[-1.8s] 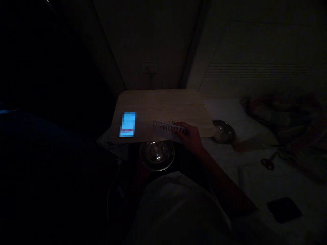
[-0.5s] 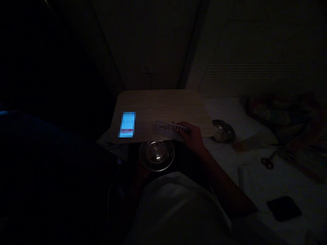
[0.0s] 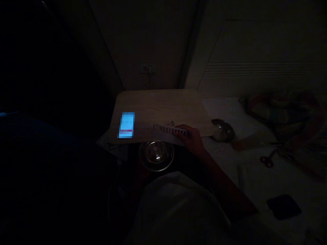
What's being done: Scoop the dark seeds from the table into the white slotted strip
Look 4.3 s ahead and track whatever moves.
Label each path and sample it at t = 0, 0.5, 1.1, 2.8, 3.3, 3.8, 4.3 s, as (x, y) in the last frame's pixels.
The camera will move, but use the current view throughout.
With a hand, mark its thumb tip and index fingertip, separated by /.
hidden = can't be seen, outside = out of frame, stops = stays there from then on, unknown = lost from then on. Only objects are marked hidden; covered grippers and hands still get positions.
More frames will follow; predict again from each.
white slotted strip: (170, 133) (181, 131) (178, 128) (176, 131) (174, 132) (175, 134) (177, 134)
round steel bowl: (156, 154) (162, 155) (163, 155) hidden (163, 155) stops
small pile of dark seeds: (170, 123) (162, 127) (161, 126) (164, 126) (169, 123) stops
left hand: (153, 159)/(145, 148) (149, 154)/(153, 150) (151, 155)/(152, 151) unknown
right hand: (176, 133)/(175, 130) (189, 130)/(189, 127) (184, 128)/(182, 125) (183, 131)/(181, 128) (182, 132)/(181, 129) stops

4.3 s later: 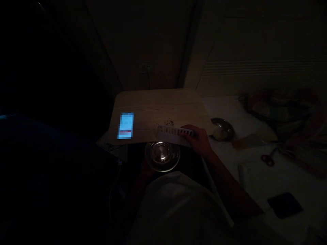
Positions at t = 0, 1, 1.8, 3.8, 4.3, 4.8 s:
white slotted strip: (176, 134) (174, 132) (181, 129) (177, 134) stops
small pile of dark seeds: (168, 124) (169, 123) (162, 127) (167, 125) stops
left hand: (155, 157)/(151, 148) (153, 155)/(152, 148) (151, 154)/(152, 149) (149, 153)/(152, 150) (156, 157)/(153, 149) (155, 156)/(151, 147)
right hand: (182, 134)/(180, 131) (180, 132)/(178, 129) (186, 129)/(185, 126) (183, 135)/(182, 132) stops

